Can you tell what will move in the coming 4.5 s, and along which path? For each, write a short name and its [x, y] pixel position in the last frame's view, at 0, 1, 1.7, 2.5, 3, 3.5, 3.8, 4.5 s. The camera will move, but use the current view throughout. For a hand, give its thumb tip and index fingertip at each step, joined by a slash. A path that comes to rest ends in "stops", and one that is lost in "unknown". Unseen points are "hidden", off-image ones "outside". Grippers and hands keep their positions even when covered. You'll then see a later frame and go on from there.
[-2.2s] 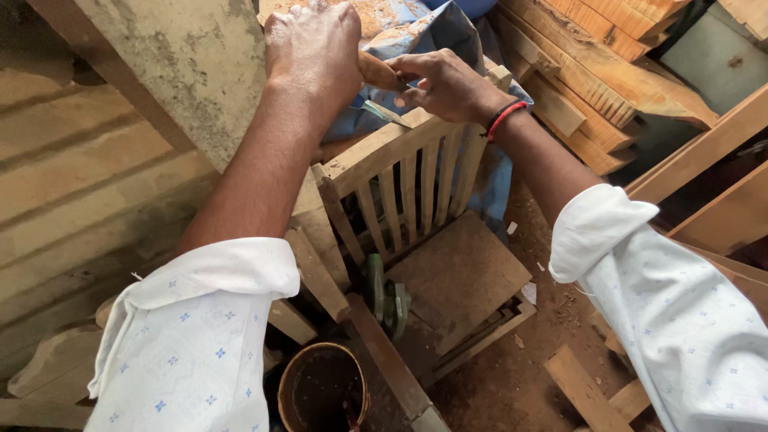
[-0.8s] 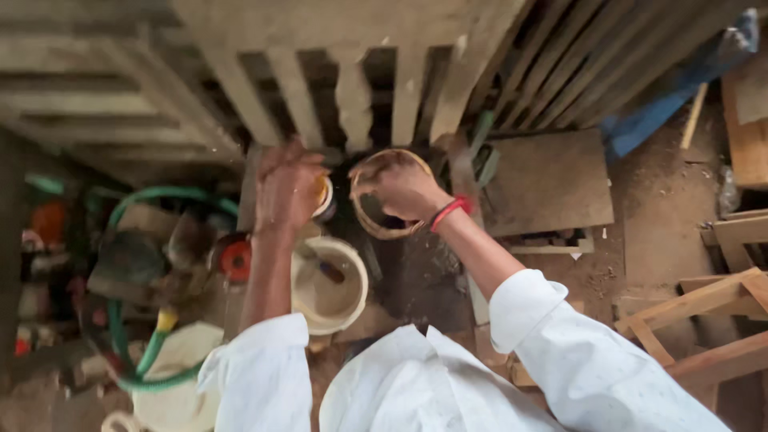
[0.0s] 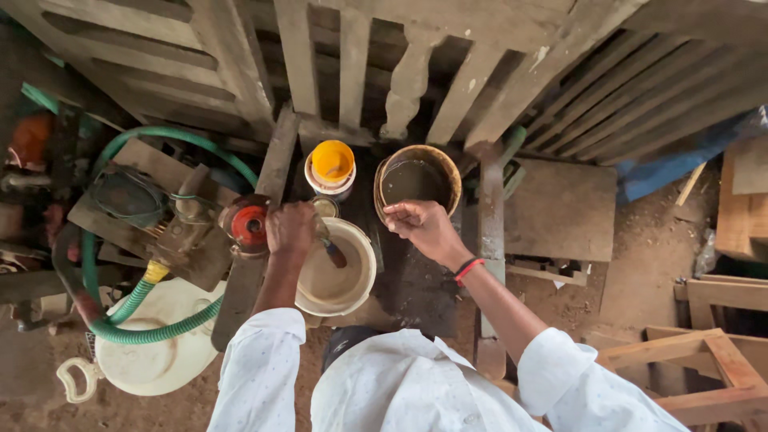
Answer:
wide chisel with wooden handle and blue collar: [326, 244] [341, 224] [342, 238] [304, 203] [307, 207] [325, 204] [334, 205] [343, 206]
left hand: [310, 215]/[308, 216] [246, 166]/[270, 175] [264, 172]/[278, 169] [220, 146]/[239, 142] [223, 145]/[238, 138] [250, 148]/[249, 133] [261, 151]/[256, 133] [274, 151]/[265, 128]
right hand: [391, 224]/[385, 212] [339, 215]/[335, 224] [342, 220]/[318, 248] [314, 201]/[304, 202] [315, 199]/[305, 207] [329, 197]/[326, 203] [337, 198]/[326, 205] [343, 199]/[335, 208]

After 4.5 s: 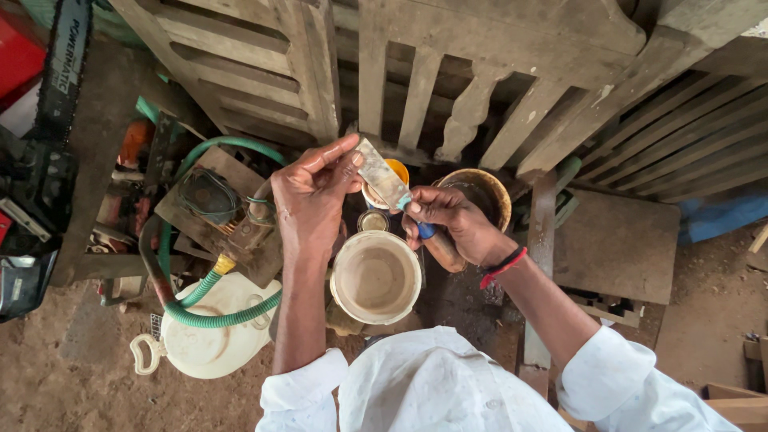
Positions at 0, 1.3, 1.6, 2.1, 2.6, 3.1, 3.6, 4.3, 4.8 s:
wide chisel with wooden handle and blue collar: [413, 211] [434, 215] [456, 220] [598, 289] [604, 371] [610, 360] [602, 344] [601, 342] [638, 364]
grey rectangular sharpening stone: [535, 341] [535, 341] [535, 341] [535, 341] [535, 341] [535, 341] [474, 236] [470, 216] [540, 338]
left hand: [360, 157]/[354, 137] [401, 185]/[402, 164] [434, 188]/[439, 157] [485, 207]/[484, 209] [497, 223]/[500, 224] [566, 326]/[542, 284] [516, 234]/[498, 223] [481, 217]/[474, 208] [552, 349]/[523, 309]
right hand: [413, 206]/[403, 214] [440, 209]/[424, 215] [460, 216]/[443, 224] [585, 304]/[571, 289] [607, 384]/[586, 366] [606, 372]/[589, 355] [601, 355]/[584, 339] [599, 355]/[581, 339] [637, 380]/[617, 357]

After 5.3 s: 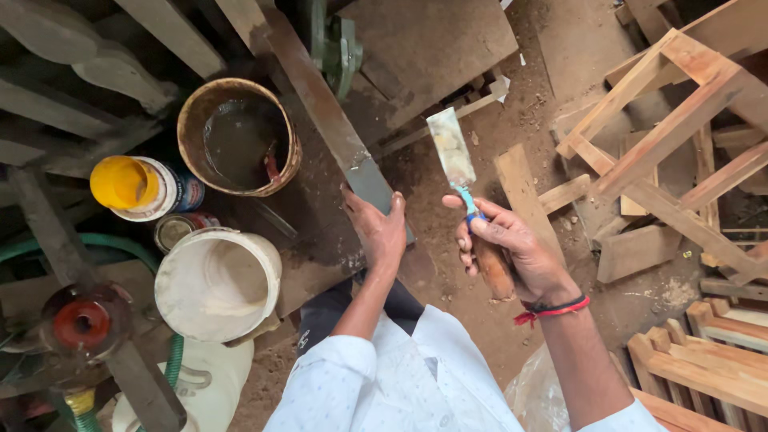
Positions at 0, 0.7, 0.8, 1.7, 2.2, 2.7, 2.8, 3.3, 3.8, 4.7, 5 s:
wide chisel with wooden handle and blue collar: [467, 199] [435, 238] [429, 239] [415, 239] [411, 225] [412, 227] [425, 262] [426, 272] [429, 269] [402, 206] [422, 250]
grey rectangular sharpening stone: [378, 199] [365, 189] stops
left hand: [399, 195]/[341, 187] [371, 180]/[324, 163] [375, 201]/[346, 169] [401, 237]/[395, 199] [397, 221]/[396, 187] [396, 222]/[400, 197] [401, 247]/[405, 228] [401, 254]/[402, 223] [400, 253]/[406, 231] [378, 209]/[385, 184] [387, 241]/[392, 206]
right hand: [476, 222]/[449, 202] [455, 243]/[422, 237] [449, 242]/[417, 239] [454, 254]/[430, 240] [445, 244]/[422, 231] [445, 246]/[420, 233] [453, 271]/[428, 256] [456, 279]/[432, 265] [458, 276]/[434, 259] [435, 226]/[412, 217] [451, 260]/[429, 250]

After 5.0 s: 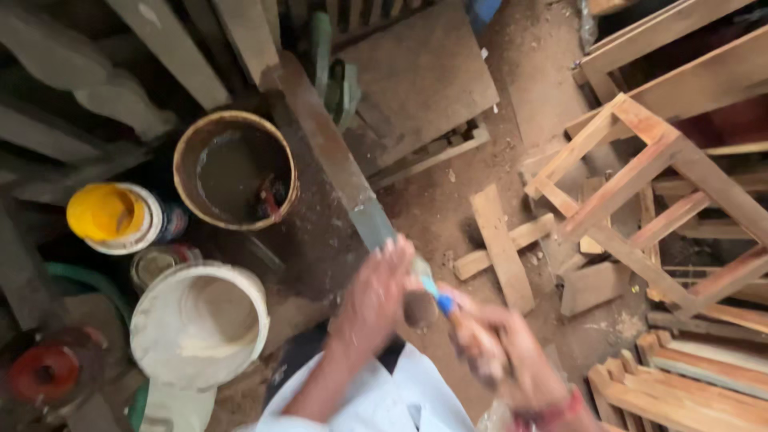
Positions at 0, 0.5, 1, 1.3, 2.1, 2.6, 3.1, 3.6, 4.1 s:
wide chisel with wooden handle and blue collar: [434, 292] [435, 287] [429, 260] [449, 271] [418, 215] [422, 260] [420, 259] [405, 222] [409, 225]
left hand: [398, 283]/[404, 246] [399, 265]/[398, 230] [355, 197]/[342, 165] [382, 184]/[394, 201] [363, 162]/[365, 112] [401, 264]/[392, 214] [411, 262]/[395, 220] [389, 221]/[381, 190] [393, 223]/[382, 192]
right hand: [466, 304]/[441, 291] [469, 290]/[443, 279] [474, 274]/[432, 246] [497, 285]/[451, 256] [418, 263]/[426, 215] [459, 274]/[427, 257] [456, 271]/[429, 256] [443, 240]/[420, 228] [448, 242]/[424, 229]

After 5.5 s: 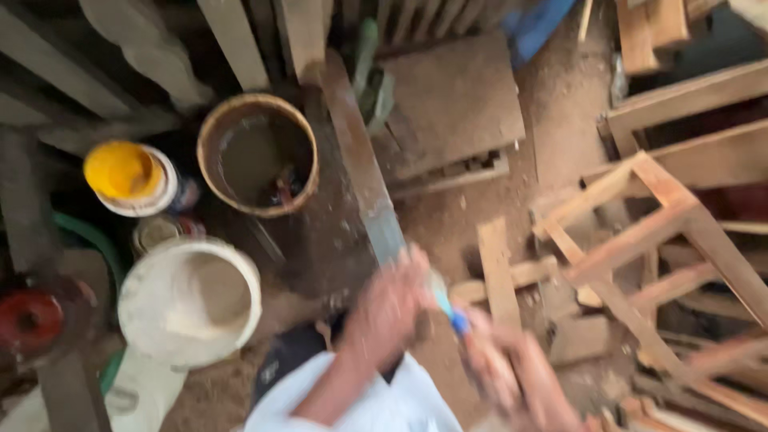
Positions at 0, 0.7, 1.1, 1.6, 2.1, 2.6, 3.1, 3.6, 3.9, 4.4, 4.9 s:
wide chisel with wooden handle and blue collar: [449, 308] [429, 244] [429, 255] [430, 260] [427, 250] [424, 259] [430, 287] [437, 306] [438, 317] [434, 292] [421, 263]
left hand: [412, 292]/[417, 255] [408, 246]/[407, 215] [401, 251]/[411, 227] [407, 256]/[406, 225] [397, 249]/[408, 225] [400, 257]/[410, 236] [400, 283]/[409, 262] [403, 294]/[412, 259] [418, 297]/[416, 258] [413, 277]/[414, 250] [404, 257]/[401, 225]
right hand: [477, 322]/[450, 305] [469, 273]/[442, 254] [466, 279]/[443, 272] [467, 283]/[438, 265] [462, 273]/[436, 265] [463, 285]/[437, 272] [461, 313]/[432, 293] [470, 326]/[441, 307] [472, 331]/[442, 310] [468, 315]/[441, 293] [450, 278]/[424, 265]

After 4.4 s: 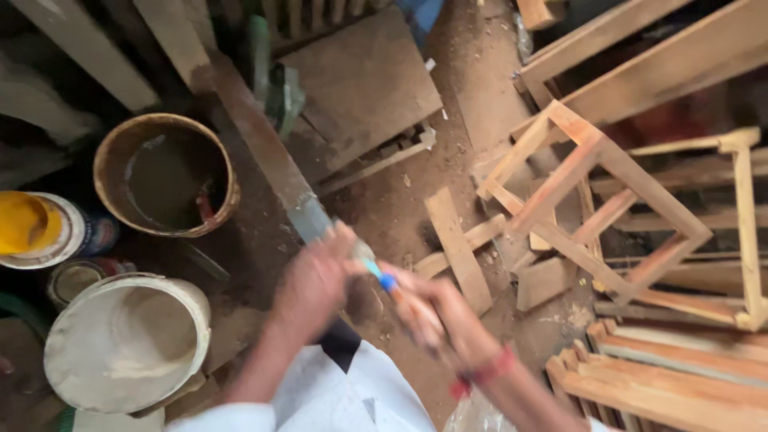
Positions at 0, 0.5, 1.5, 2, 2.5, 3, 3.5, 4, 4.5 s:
wide chisel with wooden handle and blue collar: [377, 272] [357, 249] [354, 235] [350, 231] [386, 275] [357, 245] [352, 248] [353, 248] [341, 247]
left hand: [355, 264]/[350, 238] [341, 247]/[331, 217] [335, 237]/[327, 208] [333, 227]/[324, 199] [353, 267]/[347, 235] [332, 242]/[328, 215] [324, 241]/[319, 216] [320, 252]/[314, 216] [324, 254]/[312, 220]
right hand: [410, 285]/[384, 272] [386, 255]/[362, 249] [388, 247]/[365, 238] [387, 239]/[360, 231] [421, 278]/[398, 272] [388, 247]/[364, 243] [385, 247]/[360, 241] [395, 256]/[377, 259] [370, 254]/[347, 248]

